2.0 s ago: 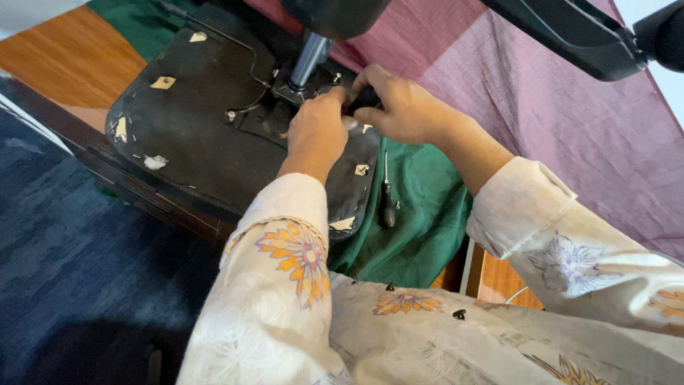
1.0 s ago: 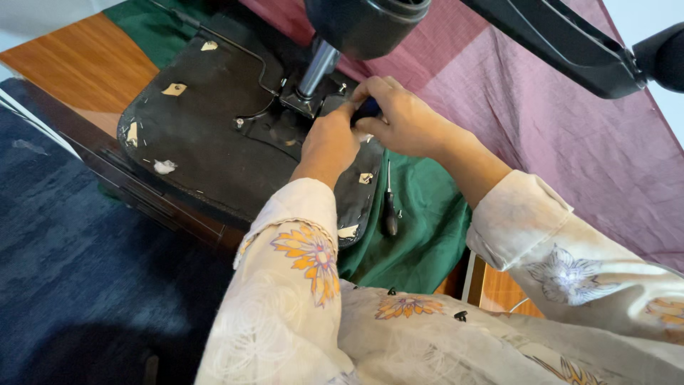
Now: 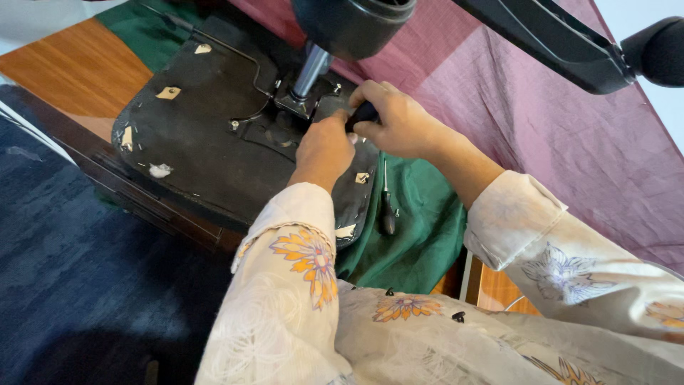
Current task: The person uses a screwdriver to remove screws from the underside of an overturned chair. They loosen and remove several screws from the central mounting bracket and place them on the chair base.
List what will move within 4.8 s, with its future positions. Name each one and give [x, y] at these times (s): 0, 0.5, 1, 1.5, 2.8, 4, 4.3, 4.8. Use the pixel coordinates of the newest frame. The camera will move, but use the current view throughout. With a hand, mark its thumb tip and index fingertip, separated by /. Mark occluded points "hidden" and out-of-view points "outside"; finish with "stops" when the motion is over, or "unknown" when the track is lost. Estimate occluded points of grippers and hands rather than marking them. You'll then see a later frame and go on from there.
black-handled screwdriver: [361, 114] [357, 117] [354, 116] [353, 117] [351, 113] [342, 132] [342, 130] [355, 128]
left hand: [355, 135]/[348, 118] [354, 139]/[347, 121] [352, 138]/[345, 120] [351, 140]/[343, 121] [350, 138]/[340, 124] [336, 159]/[324, 144] [304, 189]/[302, 163] [362, 148]/[341, 122]
right hand: [359, 128]/[356, 104] [361, 132]/[354, 105] [359, 130]/[350, 101] [355, 129]/[347, 102] [344, 126]/[348, 103] [346, 125]/[352, 99] [352, 129]/[352, 102] [351, 116]/[372, 104]

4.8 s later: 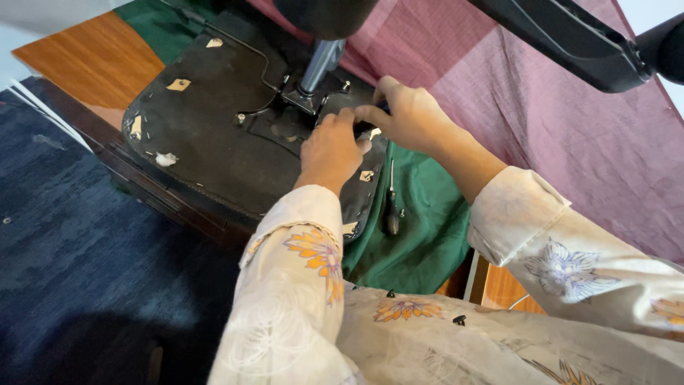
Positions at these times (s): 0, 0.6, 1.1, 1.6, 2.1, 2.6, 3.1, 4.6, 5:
black-handled screwdriver: [363, 125] [358, 115] [358, 112] [355, 110] [354, 111] [351, 124] [352, 125] [348, 127] [361, 108]
left hand: [370, 145]/[350, 119] [354, 134]/[340, 120] [355, 133]/[343, 116] [352, 132]/[342, 117] [352, 135]/[340, 116] [323, 172]/[316, 152] [311, 185]/[309, 163] [343, 149]/[332, 124] [361, 130]/[344, 120]
right hand: [360, 113]/[382, 101] [364, 126]/[358, 95] [358, 124]/[356, 98] [355, 123]/[348, 95] [352, 126]/[347, 97] [370, 123]/[362, 94] [368, 123]/[360, 93] [354, 119]/[362, 95] [357, 112]/[362, 92]

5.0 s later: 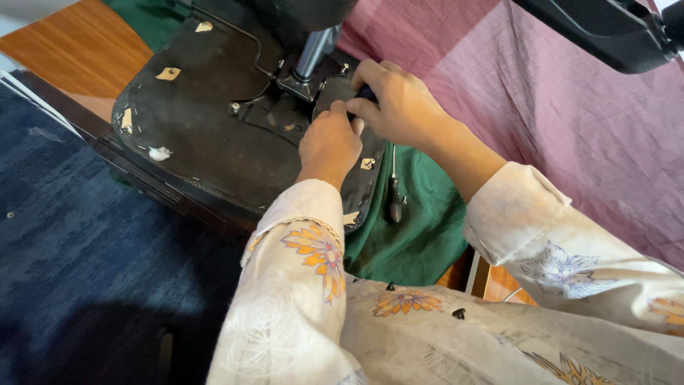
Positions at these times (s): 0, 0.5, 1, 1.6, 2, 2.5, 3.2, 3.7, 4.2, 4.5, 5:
black-handled screwdriver: [359, 101] [349, 116] [363, 100] [360, 98] [364, 99] [361, 99] [357, 104] [356, 104] [358, 105] [357, 106] [350, 118]
left hand: [360, 124]/[342, 113] [348, 136]/[334, 120] [362, 120]/[346, 101] [356, 121]/[346, 106] [362, 122]/[349, 109] [359, 122]/[347, 108] [355, 125]/[344, 111] [355, 126]/[344, 109] [355, 127]/[345, 115] [354, 128]/[346, 113] [352, 132]/[339, 120]
right hand: [354, 105]/[360, 84] [357, 105]/[362, 84] [360, 111]/[358, 84] [358, 112]/[354, 88] [361, 113]/[362, 88] [361, 113]/[355, 86] [361, 117]/[353, 89] [363, 114]/[354, 86] [362, 117]/[355, 89] [360, 119]/[357, 89] [357, 112]/[364, 86]

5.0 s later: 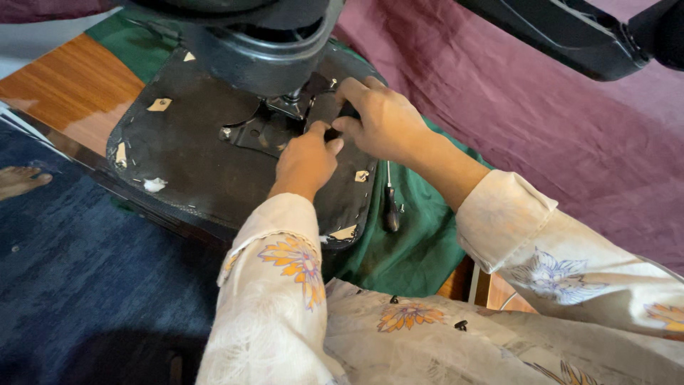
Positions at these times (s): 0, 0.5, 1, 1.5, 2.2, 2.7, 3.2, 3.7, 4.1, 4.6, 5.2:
left hand: [338, 144]/[326, 133] [305, 174]/[302, 160] [300, 174]/[304, 160] stops
right hand: [340, 126]/[345, 101] [336, 131]/[342, 103] [344, 136]/[338, 108] [350, 139]/[334, 113] [345, 136]/[340, 109] [336, 140]/[334, 114] [331, 142]/[329, 121] [342, 142]/[329, 115] [333, 138]/[335, 115] [331, 139]/[338, 117] [343, 137]/[332, 113]

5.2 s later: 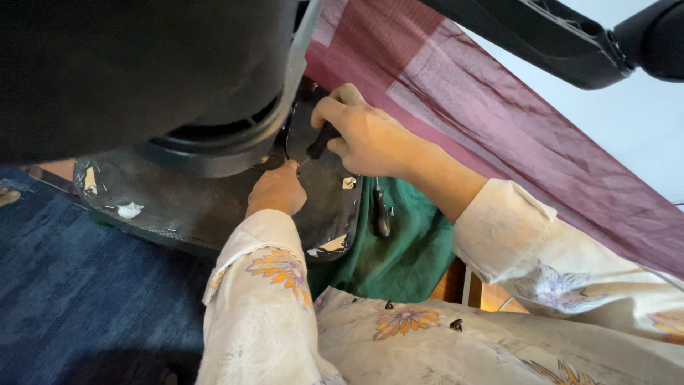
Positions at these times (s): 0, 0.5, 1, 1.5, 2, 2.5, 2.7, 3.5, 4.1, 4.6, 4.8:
right hand: [329, 148]/[317, 123] [327, 143]/[322, 118] [327, 141]/[328, 119] [326, 143]/[328, 121] [327, 139]/[328, 117] [320, 139]/[327, 120] [332, 143]/[325, 116] [330, 147]/[322, 118] [322, 142]/[313, 117] [335, 135]/[319, 109] [323, 137]/[318, 114]

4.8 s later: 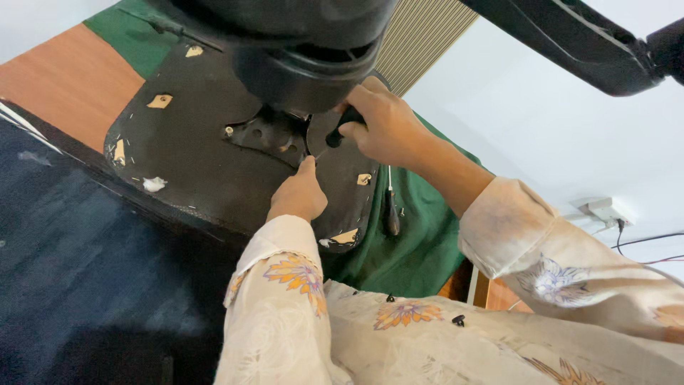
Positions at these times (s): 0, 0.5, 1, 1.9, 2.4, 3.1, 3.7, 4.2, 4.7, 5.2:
black-handled screwdriver: [336, 137] [337, 134] [341, 133] [341, 133] [360, 114] [353, 116] [351, 117] [351, 117] [357, 114] [356, 116]
left hand: [309, 193]/[304, 155] [306, 197]/[304, 159] [301, 190]/[300, 162] [303, 194]/[304, 180] [357, 130]/[339, 118] [354, 132]/[342, 116] [352, 136]/[343, 124] [348, 139]/[339, 124] [352, 133]/[341, 123] [355, 137]/[343, 122]
right hand: [345, 132]/[343, 109] [355, 135]/[341, 111] [356, 136]/[349, 109] [362, 132]/[355, 103] [350, 125]/[364, 101] [355, 129]/[346, 102] [350, 131]/[347, 108] [353, 131]/[347, 106] [353, 130]/[349, 106] [345, 120]/[361, 106]

